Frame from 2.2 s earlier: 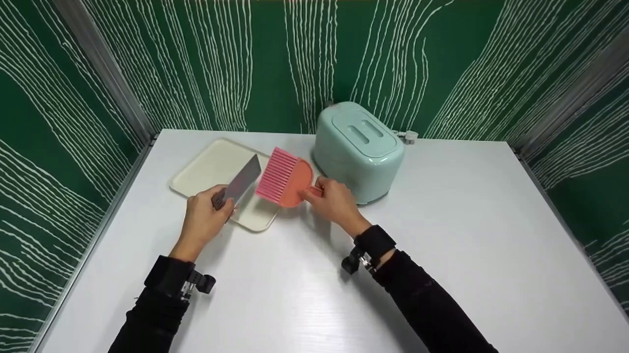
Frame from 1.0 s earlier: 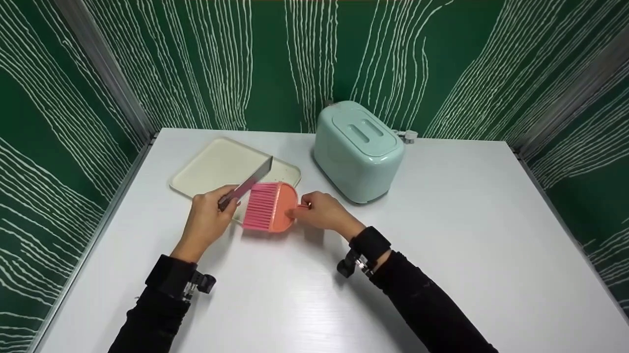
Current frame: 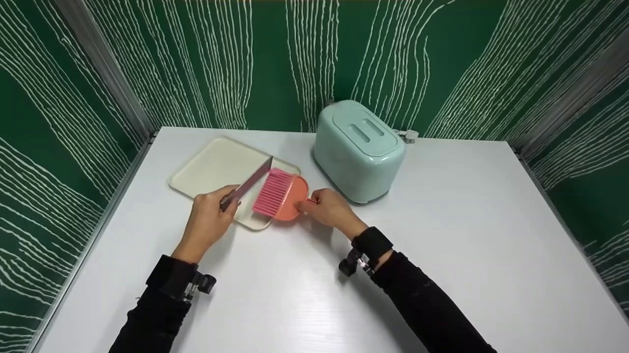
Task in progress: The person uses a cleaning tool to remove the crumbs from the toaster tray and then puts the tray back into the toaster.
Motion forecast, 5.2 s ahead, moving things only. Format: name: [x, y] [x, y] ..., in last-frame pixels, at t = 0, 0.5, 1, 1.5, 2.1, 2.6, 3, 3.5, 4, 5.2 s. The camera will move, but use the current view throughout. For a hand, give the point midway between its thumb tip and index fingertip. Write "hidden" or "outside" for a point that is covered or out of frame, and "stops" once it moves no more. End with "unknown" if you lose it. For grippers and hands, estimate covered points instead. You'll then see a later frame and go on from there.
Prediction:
metal toaster crumb tray: [249, 182] [247, 182] [250, 184] [249, 183] [254, 184] [248, 179] [248, 182] [256, 187] [249, 179] [240, 171]
orange hand brush with pink bristles: [285, 196] [283, 197] [285, 199] [283, 199] [287, 197] [285, 197] [281, 197] [292, 195] [299, 192] [318, 210]
right hand: [319, 207] [316, 206] [318, 208] [316, 208] [320, 206] [319, 206] [316, 206] [323, 203] [329, 203] [349, 219]

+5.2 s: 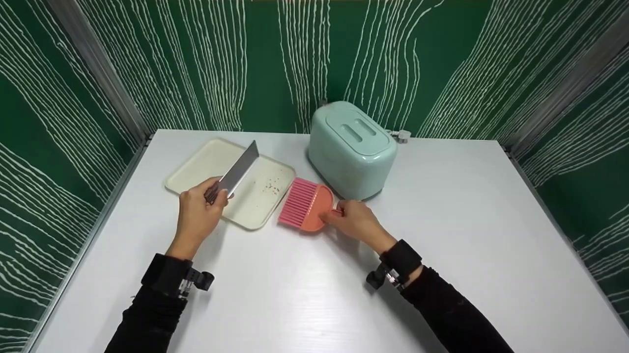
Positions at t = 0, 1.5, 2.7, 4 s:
metal toaster crumb tray: [235, 172] [237, 171] [284, 170] [327, 175]
orange hand brush with pink bristles: [311, 207] [312, 219] [322, 225] [322, 225]
left hand: [239, 183] [246, 180] [291, 179] [336, 198]
right hand: [342, 217] [343, 227] [330, 210] [334, 190]

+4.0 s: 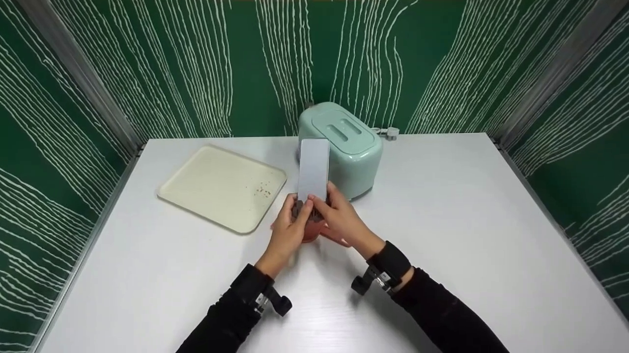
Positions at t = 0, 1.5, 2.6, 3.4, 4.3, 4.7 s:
metal toaster crumb tray: [313, 176] [361, 184] [388, 217] [381, 222] [372, 211] [371, 208]
left hand: [324, 198] [347, 155] [375, 151] [374, 153] unknown
right hand: [322, 189] [377, 203] [409, 234] [407, 237] [392, 221] [389, 213]

